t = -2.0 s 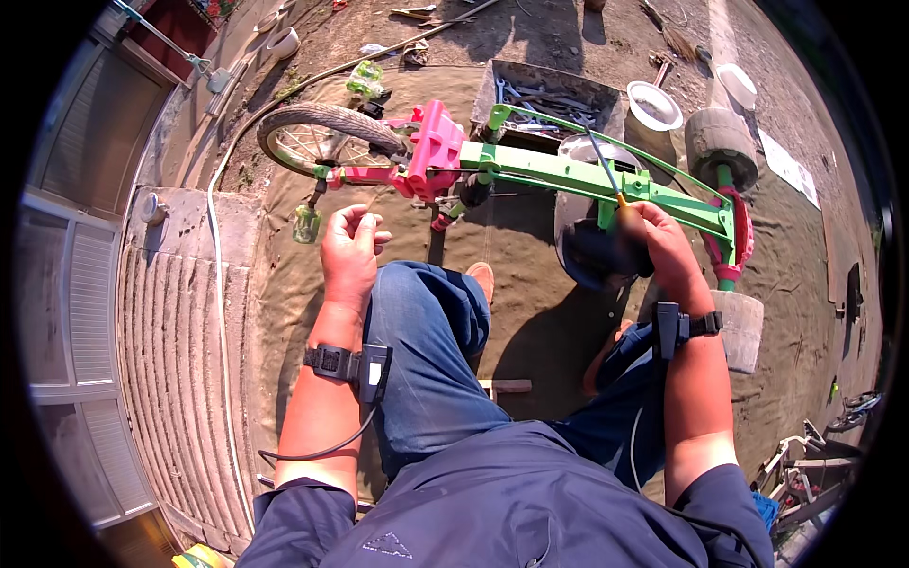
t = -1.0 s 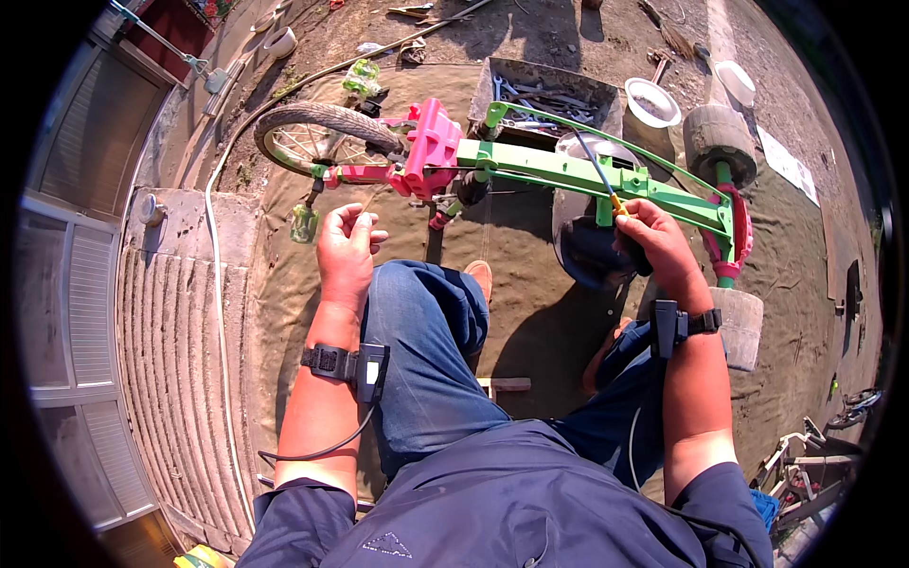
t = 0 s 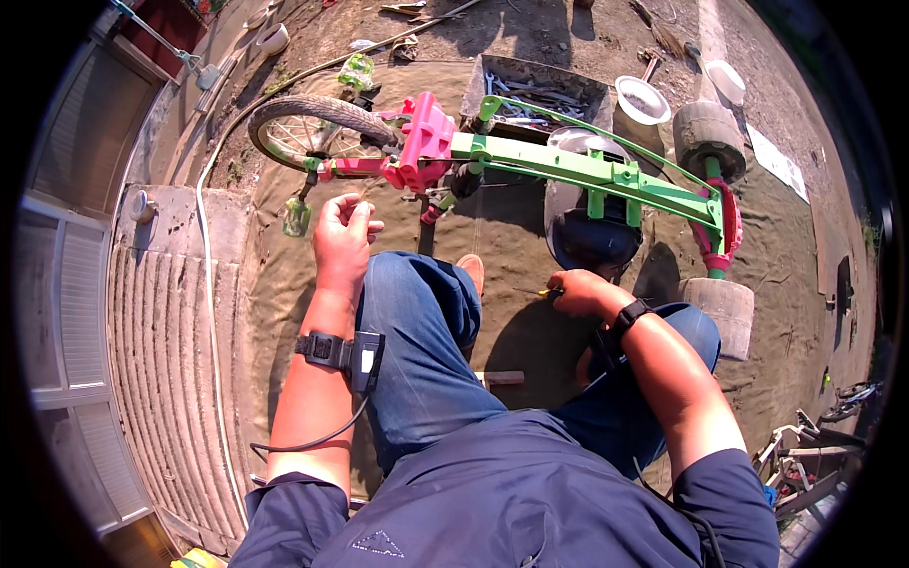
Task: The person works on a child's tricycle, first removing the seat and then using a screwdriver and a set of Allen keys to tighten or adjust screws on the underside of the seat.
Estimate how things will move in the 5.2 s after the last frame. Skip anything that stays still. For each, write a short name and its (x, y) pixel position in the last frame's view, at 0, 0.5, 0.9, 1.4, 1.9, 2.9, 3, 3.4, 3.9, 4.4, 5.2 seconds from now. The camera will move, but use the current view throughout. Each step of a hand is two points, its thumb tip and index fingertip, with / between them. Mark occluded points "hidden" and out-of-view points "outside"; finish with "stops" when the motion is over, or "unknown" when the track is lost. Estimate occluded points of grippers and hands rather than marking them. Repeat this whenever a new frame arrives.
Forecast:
green and pink child's tricycle with gray seat: (538, 160) (538, 160) (538, 160) (538, 160) (538, 160) (545, 243) (543, 241) (561, 219) (571, 210) (573, 246) (553, 260)
screwdriver with green and yellow handle: (545, 291) (541, 308) (541, 315) (528, 314) (515, 313) stops
left hand: (363, 201)/(359, 195) (364, 202)/(359, 196) (361, 200)/(356, 195) (351, 205)/(348, 199) (378, 197)/(375, 196) (396, 282)/(400, 265) (399, 278)/(402, 263) (431, 242)/(431, 236) (450, 225)/(452, 211) (396, 244)/(390, 227) (403, 274)/(393, 253)
right hand: (559, 303)/(550, 284) (558, 315)/(546, 305) (557, 317)/(542, 313) (551, 320)/(545, 320) (681, 219)/(676, 220) (675, 243)/(697, 241) (677, 242)/(698, 242) (690, 220)/(705, 227) (695, 195)/(711, 202) (682, 212)/(691, 215) (632, 206)/(632, 194)

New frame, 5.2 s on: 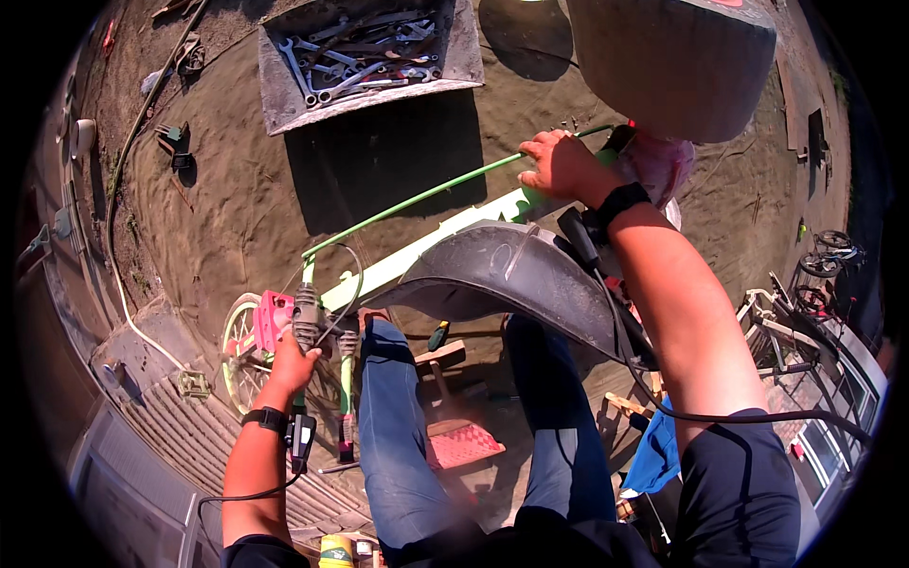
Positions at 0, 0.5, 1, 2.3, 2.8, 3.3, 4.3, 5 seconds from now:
green and pink child's tricycle with gray seat: (447, 248) (447, 237) (433, 221) (412, 228) (429, 250) (432, 252) (436, 251) (402, 261)
left hand: (316, 349)/(298, 329) (302, 324)/(286, 307) (291, 300)/(276, 284) (223, 344)/(222, 343) (239, 325)/(236, 325) (238, 320)/(231, 321) (229, 322)/(213, 317) (471, 529)/(463, 486)
right hand: (526, 179)/(526, 149) (518, 162)/(515, 166) (676, 118)/(660, 100) (615, 234)/(620, 228) (623, 259)/(628, 252) (619, 256)/(624, 247) (622, 264)/(624, 248) (500, 436)/(444, 394)

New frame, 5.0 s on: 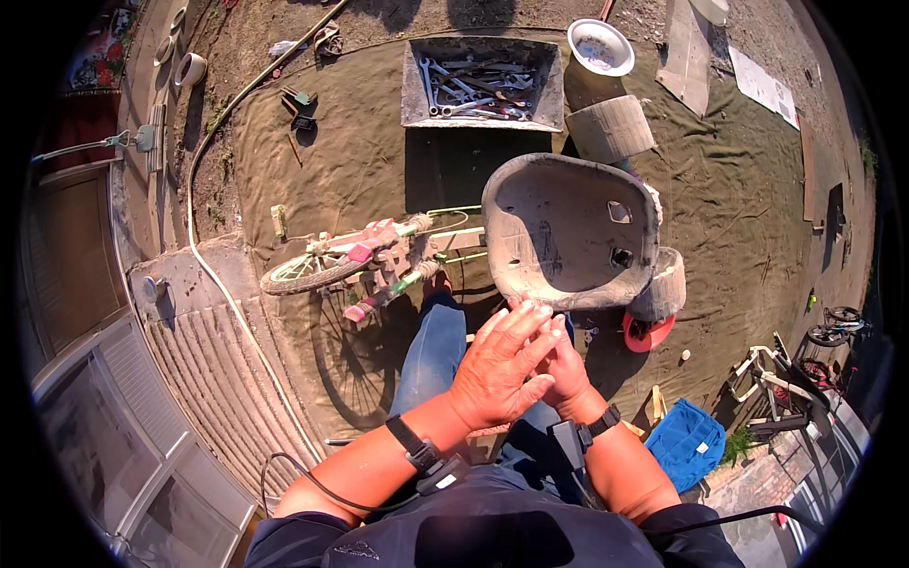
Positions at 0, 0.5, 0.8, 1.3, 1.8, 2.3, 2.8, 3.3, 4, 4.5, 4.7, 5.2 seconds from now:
wooden folding stool with red woven seat: (484, 389) (484, 389) (484, 389) (484, 389) (460, 395) (458, 400) (465, 406) (461, 416) (472, 387) stops
left hand: (543, 371)/(547, 324) (388, 403)/(378, 387) (414, 426)/(404, 410) (391, 400)/(387, 385) (427, 384)/(423, 370) (432, 377)/(427, 364) (439, 376)/(434, 364) (437, 377)/(432, 365) (427, 335)/(420, 326) (474, 328)/(472, 312) (480, 333)/(480, 318) (473, 362)/(474, 354)
right hand: (563, 315)/(526, 296) (611, 325)/(561, 327) (631, 338)/(607, 334) (515, 392)/(510, 382) (481, 399)/(482, 382) (479, 405)/(481, 390) (494, 422)/(494, 406) (482, 420)/(480, 414) (486, 377)/(488, 361) (496, 340)/(498, 325) (493, 335)/(494, 321) (484, 323)/(492, 302)

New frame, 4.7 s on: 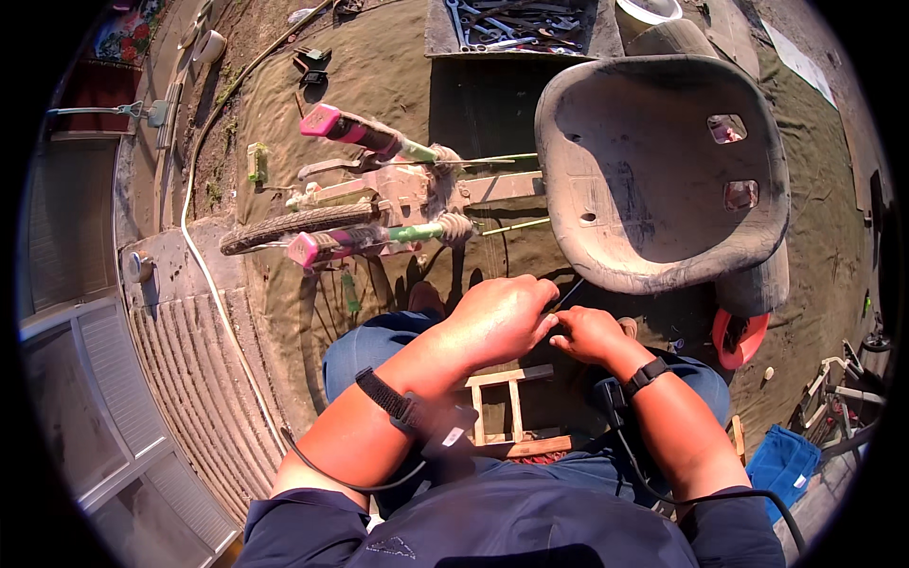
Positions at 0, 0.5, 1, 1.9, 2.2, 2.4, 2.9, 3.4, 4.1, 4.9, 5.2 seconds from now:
screwdriver with green and yellow handle: (561, 301) (561, 301) (558, 300) (613, 337) (660, 274) (669, 254) (672, 241) (670, 244) (676, 248) (675, 240) (680, 247)
left hand: (544, 322)/(542, 299) (530, 377)/(532, 362) (524, 363)/(522, 347) (517, 350)/(514, 302) (582, 278)/(581, 247) (600, 261)/(598, 234) (603, 247)/(602, 222) (599, 254)/(598, 229) (602, 258)/(603, 233) (604, 255)/(601, 230) (607, 253)/(607, 228)
right hand: (554, 344)/(555, 323) (538, 333)/(548, 305) (529, 334)/(538, 320) (543, 323)/(540, 291) (773, 223)/(794, 215) (765, 214)/(789, 212) (755, 210)/(780, 202) (754, 208)/(781, 200) unknown

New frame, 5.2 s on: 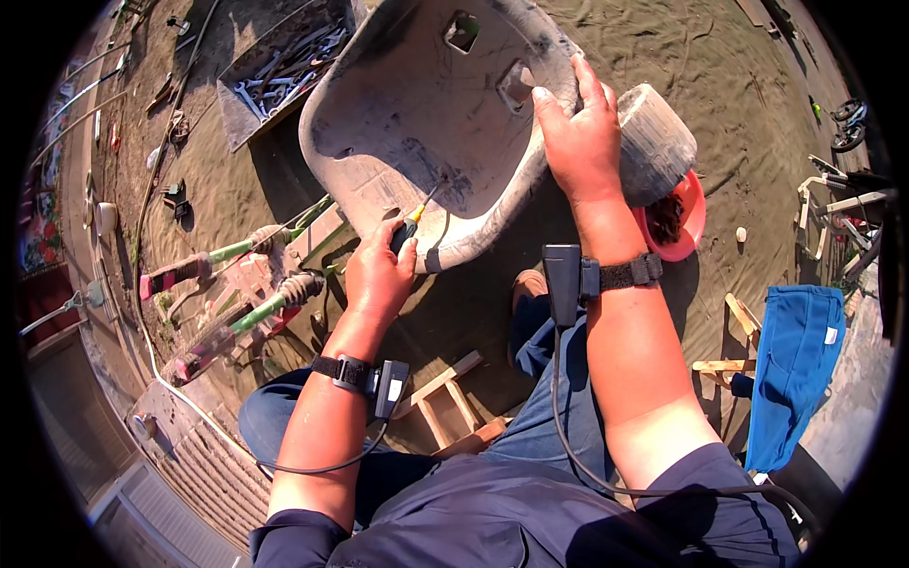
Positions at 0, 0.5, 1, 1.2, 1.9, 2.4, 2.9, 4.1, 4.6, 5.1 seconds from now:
screwdriver with green and yellow handle: (416, 213) (414, 212) (414, 218) (416, 215) (400, 203) (386, 205) (345, 214) (312, 173) (254, 183) (318, 174)
left hand: (414, 242)/(401, 219) (413, 247)/(399, 223) (412, 247)/(402, 224) (413, 247)/(401, 225) (380, 231)/(389, 212) (370, 227)/(378, 221) (344, 243)/(332, 222) (301, 194)/(300, 174) (257, 201)/(251, 184) (313, 191)/(309, 174)
right hand: (537, 95)/(581, 58) (537, 94)/(580, 58) (539, 96)/(579, 59) (539, 96)/(579, 59) (553, 100)/(575, 72) (560, 100)/(579, 73) (563, 99)/(578, 75) stops

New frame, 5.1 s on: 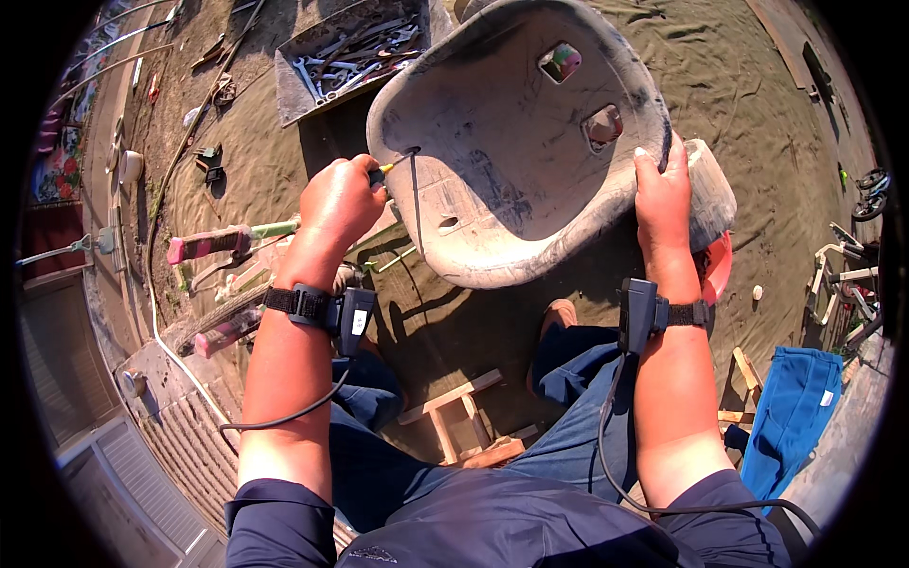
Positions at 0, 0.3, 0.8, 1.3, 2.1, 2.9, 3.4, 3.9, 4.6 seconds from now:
green and pink child's tricycle with gray seat: (413, 202) (410, 200) (433, 197) (430, 200) (415, 197) (395, 210) stops
screwdriver with green and yellow handle: (384, 169) (378, 167) (440, 142) (427, 148) (145, 365) (301, 449) (247, 494) (220, 510) (107, 412)
left hand: (376, 186)/(374, 167) (363, 186)/(363, 168) (422, 159)/(425, 148) (419, 176)/(414, 152) (163, 390)/(165, 383) (297, 464)/(300, 456) (240, 505)/(250, 499) (218, 530)/(218, 518) (111, 454)/(124, 440)
right hand: (641, 150)/(657, 124) (639, 149)/(654, 121) (638, 149)/(654, 121) (639, 150)/(654, 122) (652, 141)/(676, 124) (365, 188)/(353, 120) (138, 374)/(146, 355) (183, 367)/(199, 335) (109, 443)/(124, 436)

